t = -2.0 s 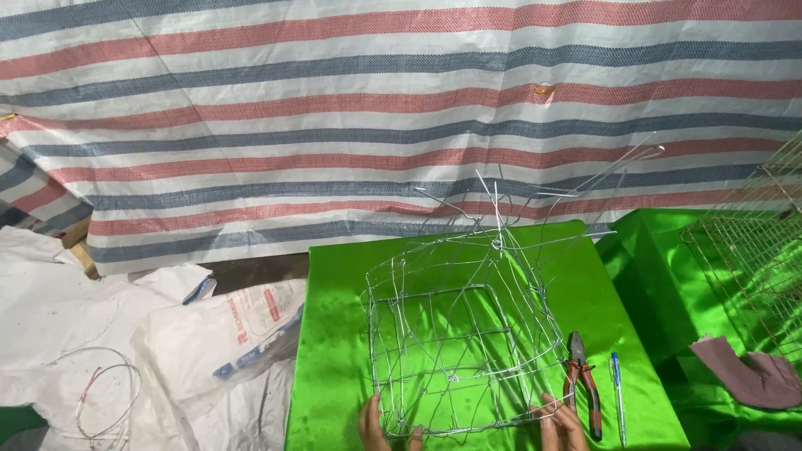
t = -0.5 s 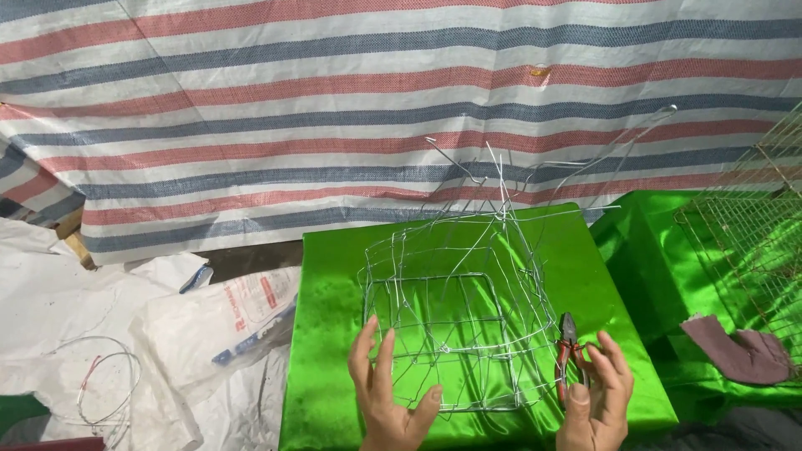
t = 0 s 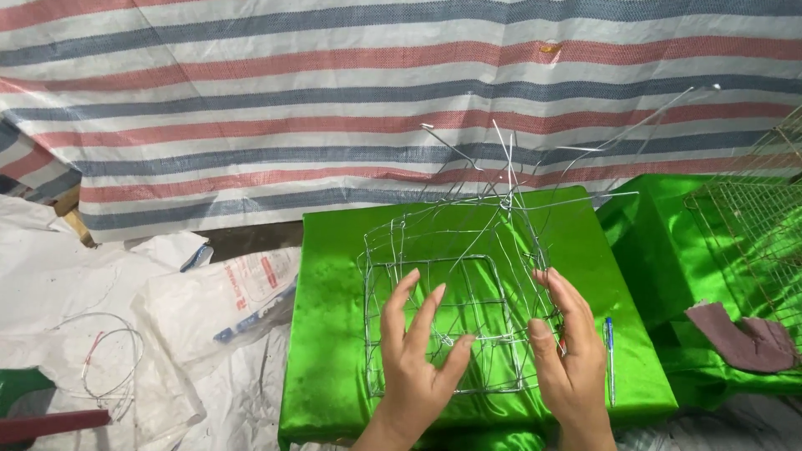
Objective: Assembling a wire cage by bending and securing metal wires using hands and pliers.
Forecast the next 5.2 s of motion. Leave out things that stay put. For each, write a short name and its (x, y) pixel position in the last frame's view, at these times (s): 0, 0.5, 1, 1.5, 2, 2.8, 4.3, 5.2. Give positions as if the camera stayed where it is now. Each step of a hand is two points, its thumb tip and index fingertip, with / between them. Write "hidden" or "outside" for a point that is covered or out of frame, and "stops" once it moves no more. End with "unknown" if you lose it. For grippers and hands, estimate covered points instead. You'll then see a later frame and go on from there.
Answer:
silver wire cage frame: (456, 296) (453, 291) (461, 293) (471, 288) stops
red and black pliers: (580, 329) (580, 329) (580, 329) (580, 329) (580, 329) (574, 327) (665, 360) (550, 312)
left hand: (469, 334)/(441, 287) (468, 326)/(442, 286) (475, 293)/(457, 266) (479, 314)/(436, 277) (476, 339)/(456, 311) (457, 341)/(448, 323) (422, 337)/(419, 329) (431, 341)/(428, 331)
right hand: (536, 322)/(548, 276) (541, 292)/(547, 264) (537, 266)/(537, 255) (552, 293)/(561, 273) (603, 317)/(603, 317) (564, 347)/(578, 340) (640, 397)/(623, 376) (537, 334)/(554, 337)

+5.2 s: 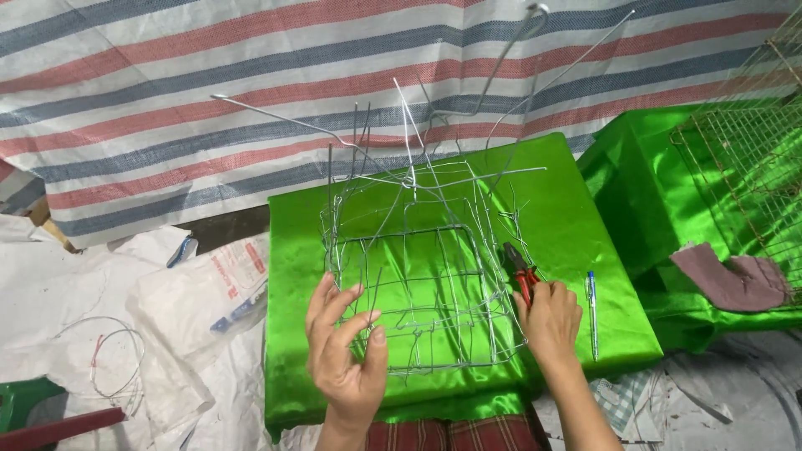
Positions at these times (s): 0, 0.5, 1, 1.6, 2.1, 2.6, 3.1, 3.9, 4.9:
silver wire cage frame: (420, 267) (401, 268) (399, 270) (397, 281) (400, 276) (401, 268) (398, 270) (391, 273) (402, 273)
red and black pliers: (523, 274) (513, 275) (548, 294) (456, 422) (404, 414) (420, 390) (402, 386) (421, 382) (614, 357)
left hand: (378, 329)/(375, 319) (382, 333)/(380, 323) (403, 365)/(385, 352) (390, 339)/(391, 314) (398, 334)/(395, 321) (394, 329)/(392, 320) (390, 333)/(391, 324) (389, 336)/(389, 328) (392, 331)/(391, 322)
right hand: (517, 295)/(535, 296) (513, 298)/(533, 301) (543, 317)/(552, 315) (503, 422)/(485, 450) (477, 422)/(440, 415) (476, 416)/(446, 413) (462, 425)/(437, 425) (464, 421)/(445, 414) (637, 375)/(619, 359)

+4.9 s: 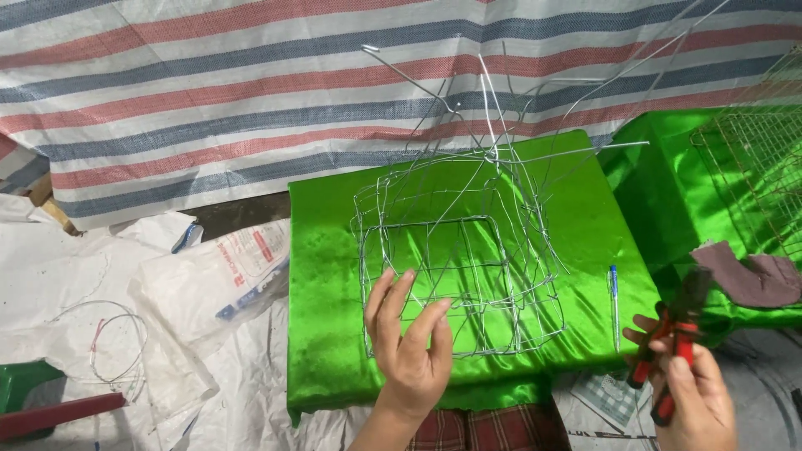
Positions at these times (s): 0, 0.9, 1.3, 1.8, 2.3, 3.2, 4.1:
silver wire cage frame: (455, 253) (452, 250) (447, 255) (439, 261) (438, 260) (414, 265) (416, 261)
red and black pliers: (674, 336) (541, 265) (537, 268) stops
left hand: (442, 310)/(443, 301) (421, 326)/(402, 319) (418, 322)/(405, 314) (409, 333)/(401, 321) (421, 332)/(415, 313) (410, 302)/(405, 293) (398, 291)/(396, 286)
right hand: (672, 362)/(652, 347) (538, 292)/(549, 287) (535, 293)/(546, 288) (560, 296)/(568, 286) (553, 342)/(572, 310) (430, 276)/(449, 276) (419, 298)/(435, 282)

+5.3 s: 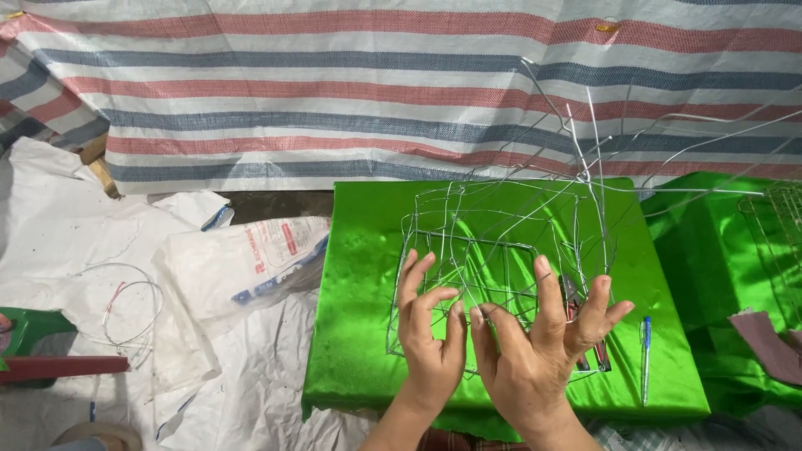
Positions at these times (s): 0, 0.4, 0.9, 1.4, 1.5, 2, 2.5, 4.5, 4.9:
left hand: (455, 302)/(456, 293) (460, 306)/(457, 292) (523, 335)/(508, 319) (525, 307)/(516, 304) (522, 308)/(513, 307) (514, 301)/(509, 306) (497, 343)/(481, 322) (551, 253)/(563, 225) (454, 322)/(447, 296)
right hand: (473, 307)/(489, 320) (487, 332)/(501, 319) (558, 334)/(580, 323) (541, 315)/(539, 310) (540, 315)/(538, 317) (541, 314)/(542, 318) (571, 321)/(571, 304) outside (568, 332)/(621, 309)

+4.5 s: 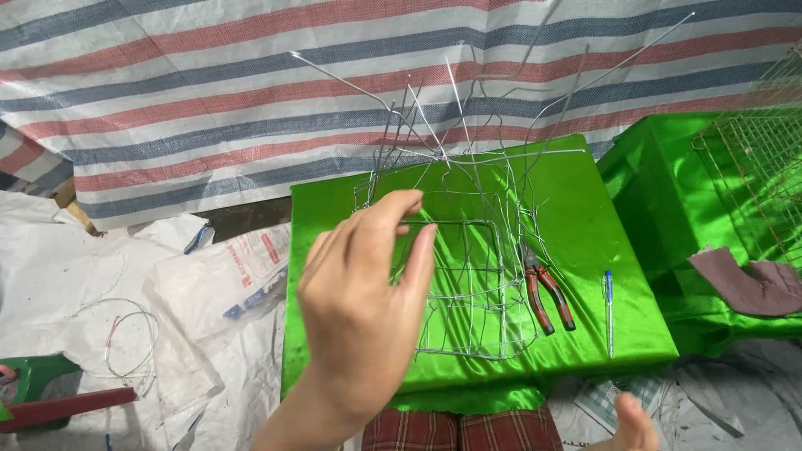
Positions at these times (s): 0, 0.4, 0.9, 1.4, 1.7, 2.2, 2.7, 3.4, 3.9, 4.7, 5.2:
silver wire cage frame: (449, 253) (449, 253) (428, 259) (434, 253) (441, 251) (443, 249) (448, 249) (446, 252) (429, 250) (426, 254) (426, 257)
left hand: (424, 228)/(410, 200) (365, 308)/(353, 285) (391, 305)/(376, 289) (394, 320)/(369, 294) (379, 322)/(377, 301) (362, 306)/(355, 283) (383, 265)/(377, 242) (397, 259)/(400, 242) (365, 253)/(367, 234) (354, 251)/(353, 232) (357, 249)/(354, 233)
right hand: (540, 450)/(634, 398) (487, 300)/(528, 270) (463, 296)/(492, 260) (486, 290)/(523, 244) (495, 293)/(537, 246) (506, 304)/(553, 255) (497, 318)/(555, 263) (523, 316)/(563, 268) (507, 315)/(536, 276) (513, 315)/(529, 303) (517, 312)/(534, 306)

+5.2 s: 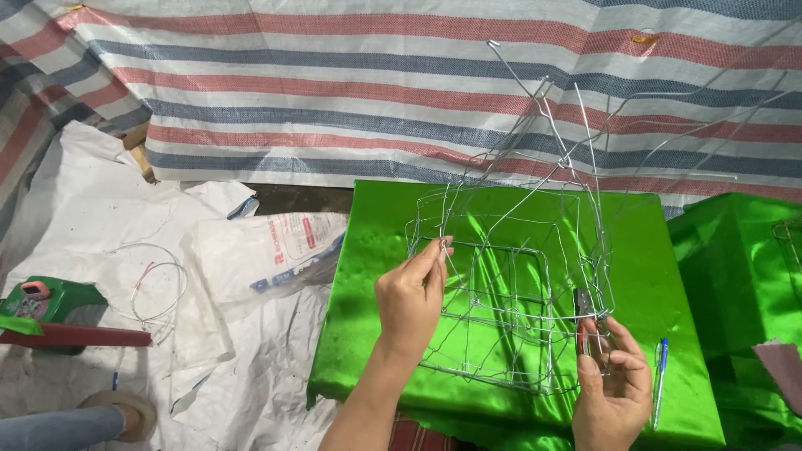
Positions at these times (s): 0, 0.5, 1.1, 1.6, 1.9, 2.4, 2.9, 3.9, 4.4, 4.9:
silver wire cage frame: (506, 283) (512, 286) (510, 285) (509, 286) (508, 287) (508, 287) (508, 287) (505, 278) (486, 277) (481, 283)
left hand: (441, 258)/(442, 242) (440, 303)/(433, 275) (510, 326)/(482, 274) (515, 320)/(480, 271) (452, 330)/(436, 304) (448, 344)/(435, 309) (425, 338)/(409, 301) (524, 383)/(465, 309) (547, 438)/(478, 337) (576, 426)/(551, 357)
right hand: (585, 361)/(606, 359) (590, 361)/(607, 354) (589, 362)/(615, 339) (598, 369)/(626, 344) (620, 373)/(647, 353) (636, 379)/(653, 364) (629, 376)/(645, 358) (688, 320)/(624, 303) (641, 229)/(584, 225) (592, 186)/(560, 208)

